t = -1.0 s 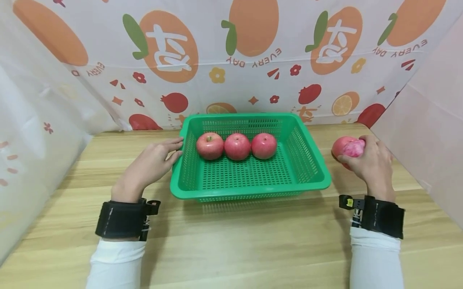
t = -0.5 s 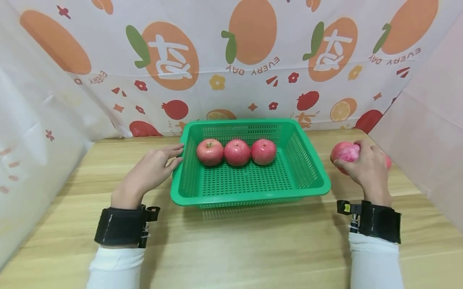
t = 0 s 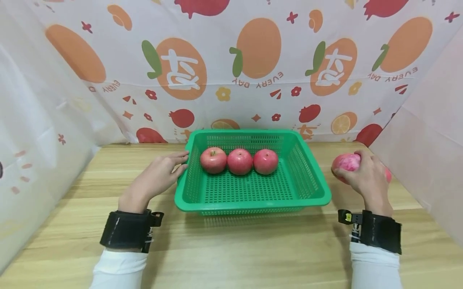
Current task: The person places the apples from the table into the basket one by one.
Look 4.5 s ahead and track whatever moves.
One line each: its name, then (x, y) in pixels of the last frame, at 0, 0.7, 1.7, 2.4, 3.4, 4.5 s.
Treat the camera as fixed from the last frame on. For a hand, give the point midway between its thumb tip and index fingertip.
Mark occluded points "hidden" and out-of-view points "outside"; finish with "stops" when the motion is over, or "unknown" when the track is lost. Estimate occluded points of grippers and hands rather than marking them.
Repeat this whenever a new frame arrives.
mottled pink-purple apple: (348, 167) (349, 145) (319, 140) (299, 140) (270, 138) (248, 152)
right hand: (336, 160) (334, 136) (302, 132) (281, 133) (249, 135) (227, 152)

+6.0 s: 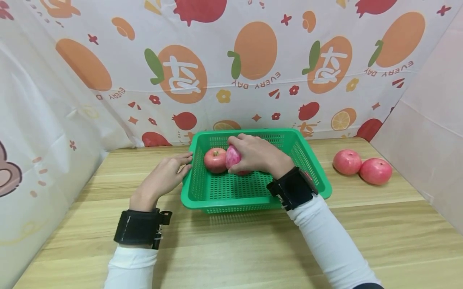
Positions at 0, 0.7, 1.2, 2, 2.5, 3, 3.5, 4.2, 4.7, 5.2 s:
mottled pink-purple apple: (237, 159) (230, 162) (225, 166) (224, 174) (223, 179) (226, 186) (221, 188) stops
right hand: (216, 160) (209, 163) (204, 167) (203, 177) (202, 182) (204, 189) stops

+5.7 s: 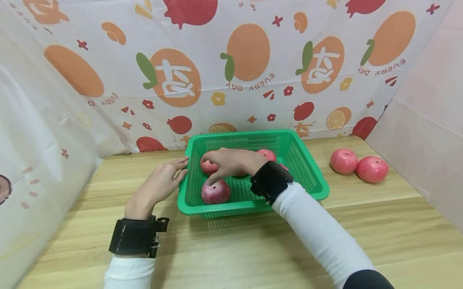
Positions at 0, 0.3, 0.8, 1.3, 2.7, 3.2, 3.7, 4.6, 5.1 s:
right hand: (192, 175) (204, 163) (221, 156) (232, 155) (269, 145) (283, 139) (291, 141) (303, 142) (310, 142)

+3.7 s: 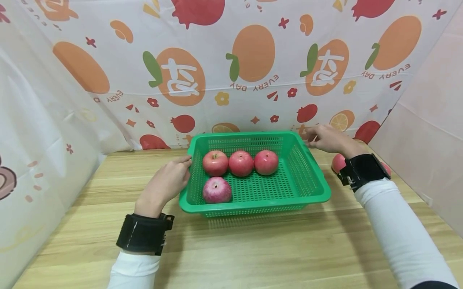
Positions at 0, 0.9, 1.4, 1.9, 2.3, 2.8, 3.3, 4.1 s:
red apple: (342, 164) (342, 164) (342, 164) (342, 164) (342, 164) (342, 164) (344, 163) (332, 172)
right hand: (294, 142) (306, 144) (312, 144) (318, 147) (321, 149) (326, 153) (328, 158) (313, 167)

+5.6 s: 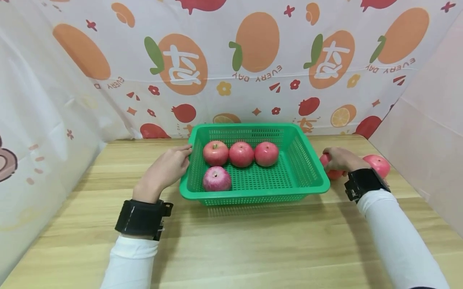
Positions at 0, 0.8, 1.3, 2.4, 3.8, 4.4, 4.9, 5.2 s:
red apple: (332, 166) (332, 166) (332, 166) (329, 150) (323, 131) (312, 129) (302, 129) (294, 130)
right hand: (312, 163) (311, 163) (312, 164) (310, 149) (305, 129) (294, 127) (284, 128) (275, 129)

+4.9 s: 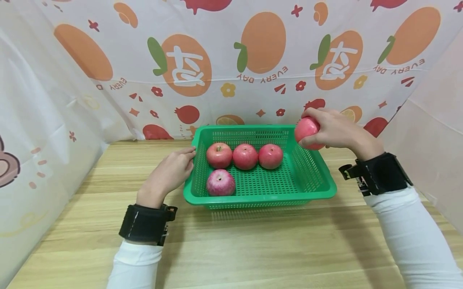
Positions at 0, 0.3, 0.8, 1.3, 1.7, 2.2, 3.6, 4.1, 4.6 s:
red apple: (310, 133) (302, 134) (289, 138) (284, 141) (280, 142) (273, 149) (263, 161) (261, 165) (258, 168)
right hand: (290, 132) (281, 133) (268, 137) (263, 142) (260, 144) (253, 150) (241, 163) (238, 166) (236, 170)

